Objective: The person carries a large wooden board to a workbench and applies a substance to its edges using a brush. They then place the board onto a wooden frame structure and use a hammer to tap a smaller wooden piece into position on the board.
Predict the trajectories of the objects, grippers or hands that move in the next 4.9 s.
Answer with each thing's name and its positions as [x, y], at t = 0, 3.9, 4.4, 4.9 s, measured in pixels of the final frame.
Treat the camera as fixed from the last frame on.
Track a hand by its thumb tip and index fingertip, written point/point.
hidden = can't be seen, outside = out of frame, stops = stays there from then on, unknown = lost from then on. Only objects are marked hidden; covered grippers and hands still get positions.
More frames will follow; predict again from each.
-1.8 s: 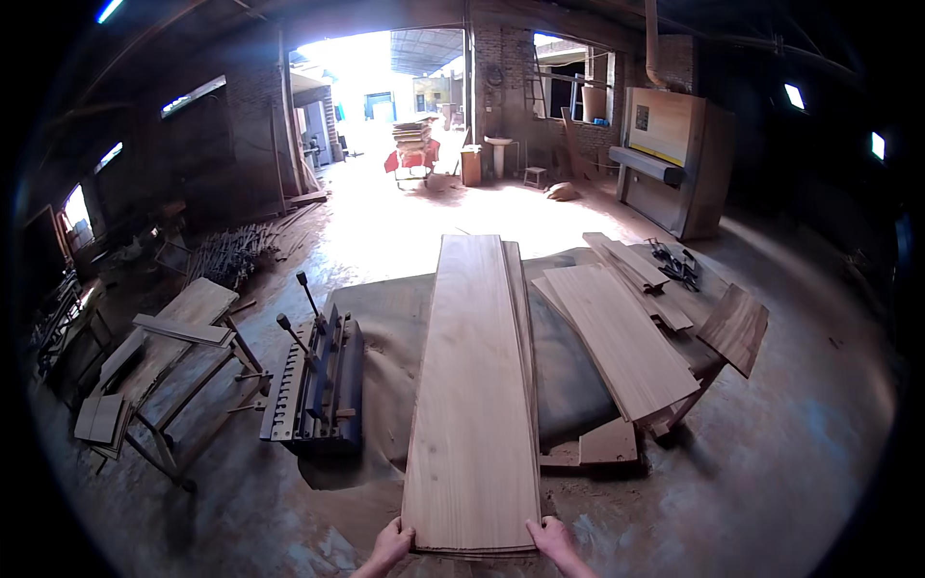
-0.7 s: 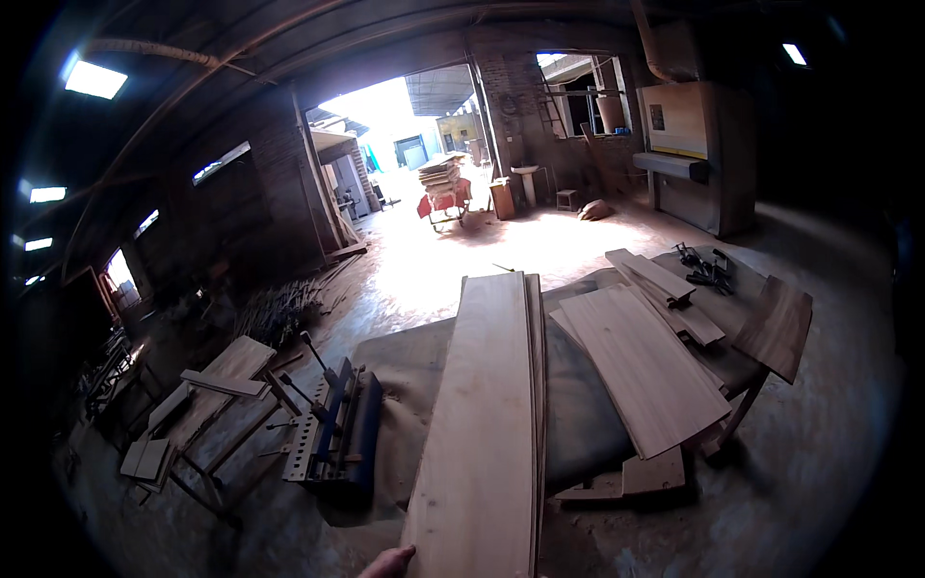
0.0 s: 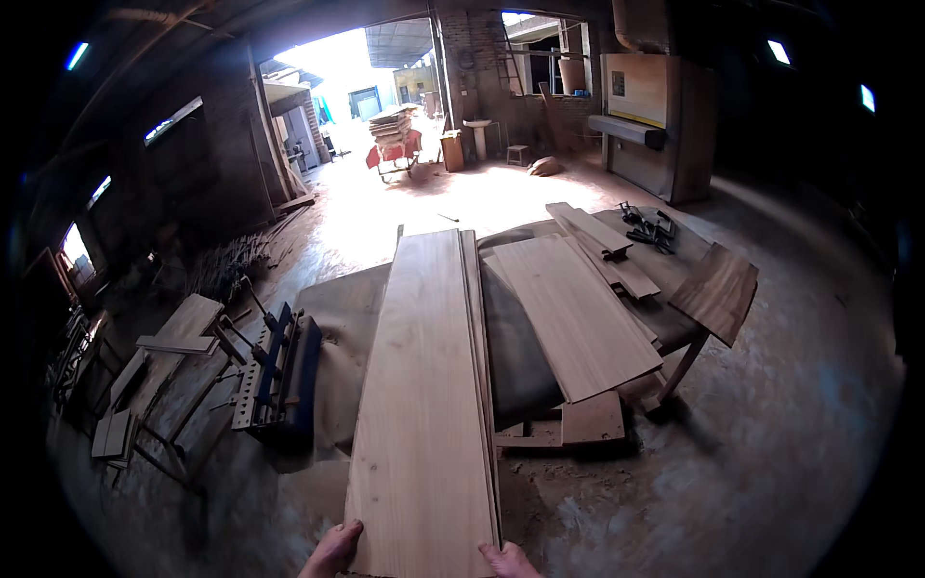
long light wooden board: [425, 390] [83, 495] hidden hidden

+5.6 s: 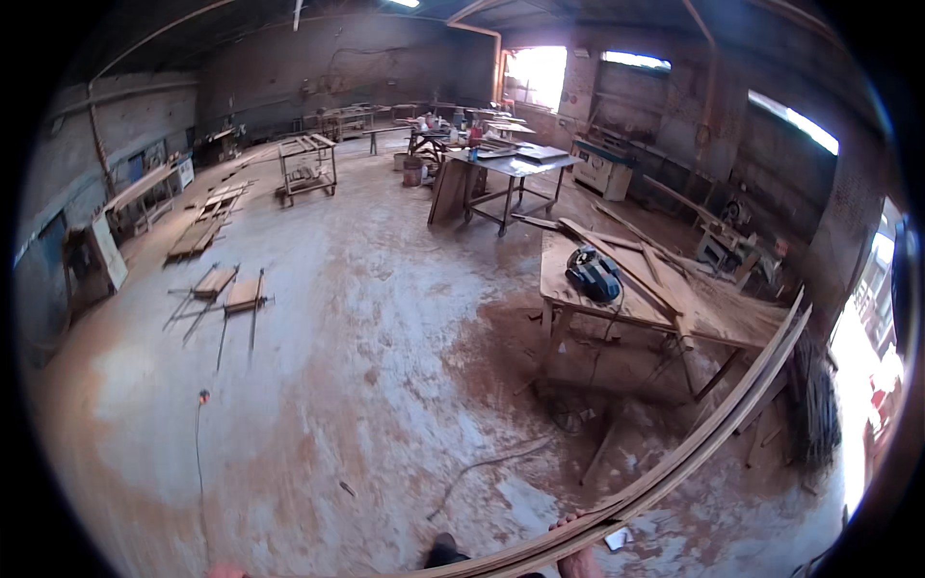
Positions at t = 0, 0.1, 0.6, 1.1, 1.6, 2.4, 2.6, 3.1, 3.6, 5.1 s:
long light wooden board: [607, 517] [593, 482] [500, 310] [491, 232] [489, 198] [496, 178] [500, 177] [510, 177] [513, 177] [486, 158]
left hand: outside [234, 550]/[228, 539] [256, 342]/[259, 336] [315, 246]/[318, 241] [364, 210]/[364, 210] [412, 191]/[409, 194] [426, 185]/[421, 190] [441, 197]/[440, 200] [449, 193]/[448, 195] [434, 156]/[429, 154]
right hand: [598, 517]/[583, 516] [573, 485]/[563, 486] [523, 338]/[511, 333] [500, 249]/[491, 251] [501, 210]/[495, 216] [508, 188]/[507, 195] [511, 188]/[509, 193] [524, 182]/[522, 186] [527, 180]/[528, 185] [511, 170]/[506, 171]

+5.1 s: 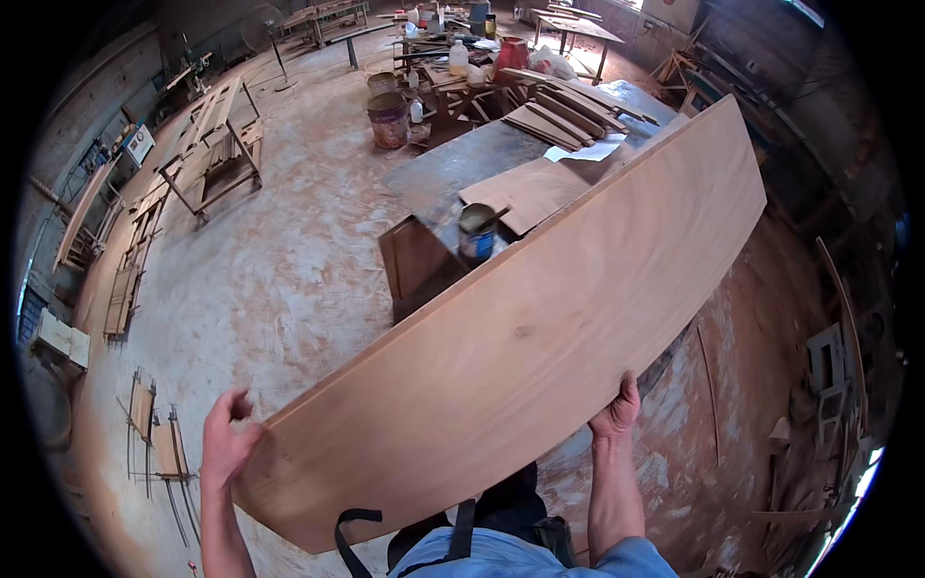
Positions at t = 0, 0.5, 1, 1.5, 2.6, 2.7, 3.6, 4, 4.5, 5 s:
long light wooden board: [535, 340] [400, 275] [248, 242] [258, 238] [361, 248] [361, 246] [372, 248] stops
dark-handled brush: [494, 218] [494, 218] [494, 218] [494, 218] [502, 219] [500, 219] [397, 84] [402, 88] [413, 92] [409, 91]
left hand: [260, 427]/[244, 397] [228, 427]/[236, 394] [155, 414]/[166, 390] [164, 366]/[173, 356] [189, 331]/[190, 334] [190, 331]/[190, 335] [196, 333]/[199, 337] stops
right hand: [630, 372]/[611, 352] [431, 429]/[418, 400] [287, 391]/[280, 375] [356, 320]/[355, 323] [519, 222]/[522, 229] [520, 223]/[522, 231] [433, 84]/[433, 94] [436, 86]/[436, 97] [449, 91]/[445, 104] [438, 90]/[439, 102]

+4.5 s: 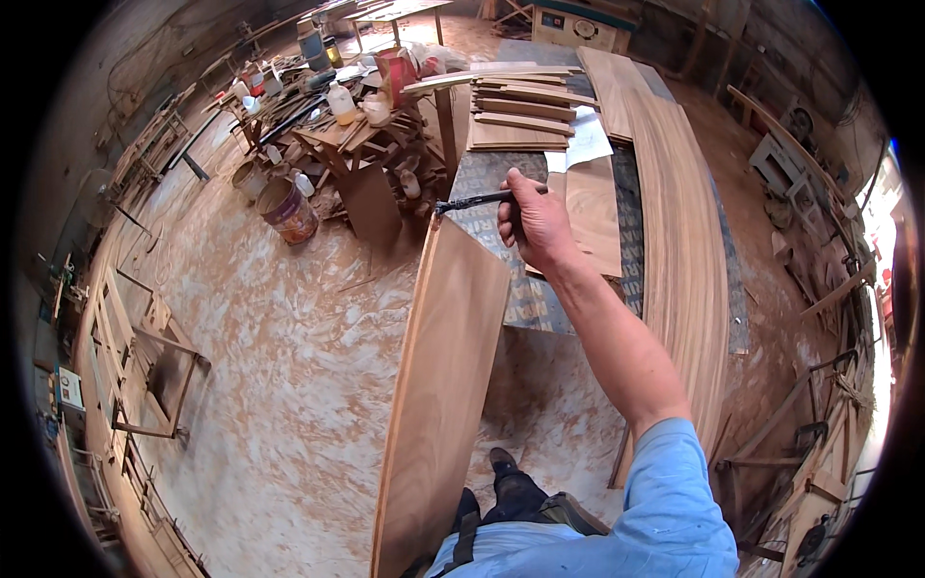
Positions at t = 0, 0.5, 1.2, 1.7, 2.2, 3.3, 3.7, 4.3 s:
long light wooden board: [439, 383] [434, 385] [431, 387] [408, 386] [412, 391] [438, 377] [488, 390] [504, 399]
dark-handled brush: [486, 199] [484, 203] [488, 188] [531, 258] [524, 268] [555, 201] [564, 202] [569, 223]
left hand: outside outside outside [352, 558]/[353, 554] [350, 560]/[352, 548] outside outside outside
right hand: [514, 171]/[504, 189] [501, 177]/[498, 192] [493, 184]/[491, 181] [551, 243]/[545, 259] [542, 253]/[535, 267] [581, 189]/[576, 196] [580, 173]/[581, 186] [573, 198]/[585, 207]

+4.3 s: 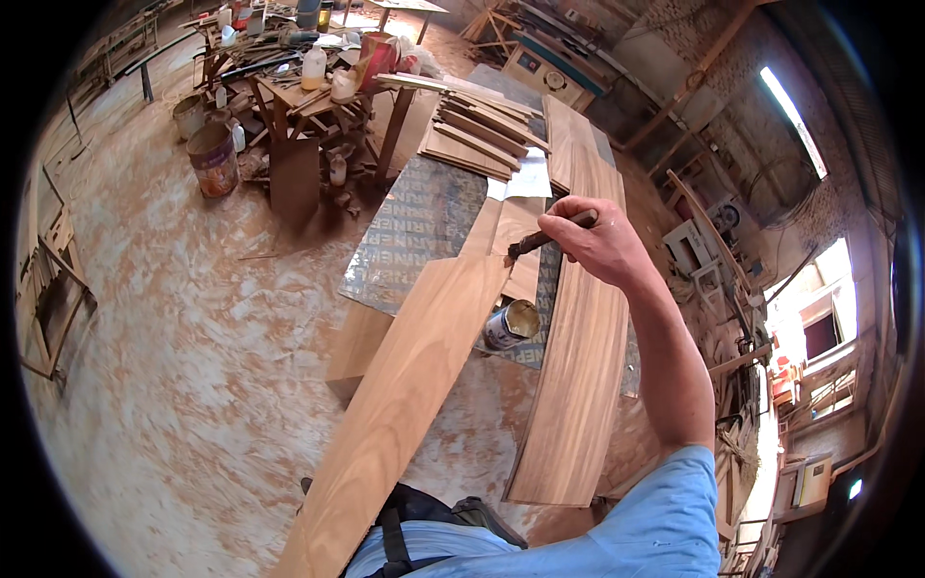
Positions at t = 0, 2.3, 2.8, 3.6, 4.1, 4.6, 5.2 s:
long light wooden board: [393, 405] [338, 473] [301, 484] [293, 504] [296, 509] [314, 520] [300, 522]
dark-handled brush: [543, 237] hidden [309, 527] [292, 555] [272, 546] [286, 556] [274, 552]
left hand: outside outside/[297, 567] [294, 554]/[291, 546] [302, 554]/[300, 552] [311, 556]/[281, 534] [331, 549]/[273, 538] [305, 552]/[265, 531]
right hand: [544, 219]/[548, 230] [585, 133]/[534, 155] [316, 531]/[316, 512] [286, 568]/[297, 551] [258, 551]/[275, 537] [283, 569]/[285, 553] [280, 555]/[279, 543]

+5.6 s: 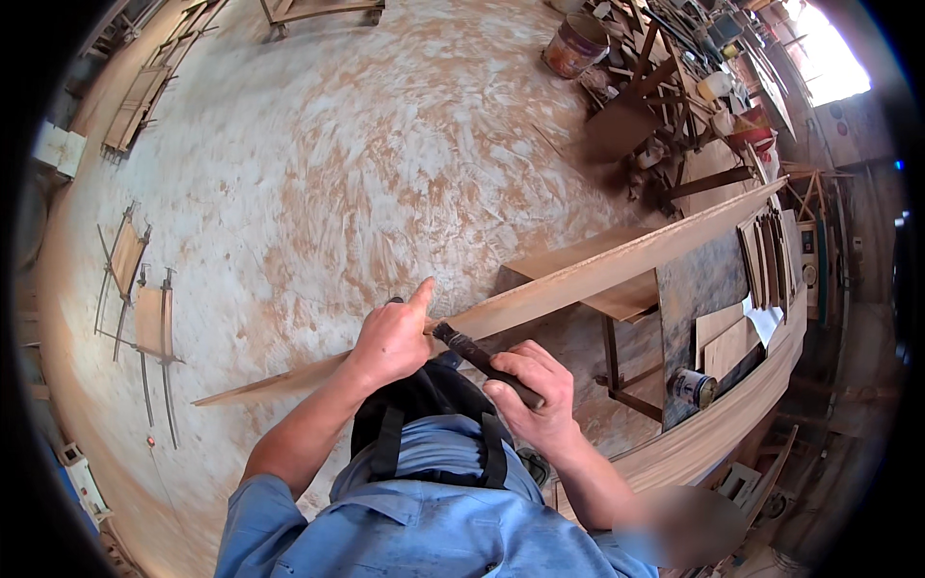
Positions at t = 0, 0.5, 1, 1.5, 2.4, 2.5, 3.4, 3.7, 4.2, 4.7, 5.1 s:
long light wooden board: [484, 318] [480, 316] [485, 310] [535, 265] [532, 267] [537, 268] [496, 244] [492, 251] [486, 251] [486, 245] [487, 241]
dark-handled brush: [481, 361] [515, 336] [458, 348] [648, 321] hidden hidden [589, 382] [563, 374] [592, 355] [565, 382] [553, 375]
left hand: [417, 336]/[424, 281] [423, 330]/[425, 271] [428, 321]/[425, 265] [415, 297]/[420, 259] [399, 241]/[380, 242] [423, 222]/[398, 225] [426, 212]/[413, 225] [427, 214]/[410, 229] [422, 211]/[406, 223] [424, 212]/[408, 226] [432, 213]/[411, 227]
right hand: [484, 384]/[497, 363] [504, 357]/[522, 340] [450, 378]/[466, 355] [649, 343]/[656, 329] [571, 327]/[566, 332] [590, 321]/[583, 325] [581, 383]/[593, 376] [548, 393]/[558, 386] [581, 367]/[587, 368] [578, 391]/[567, 382] [564, 383]/[555, 371]

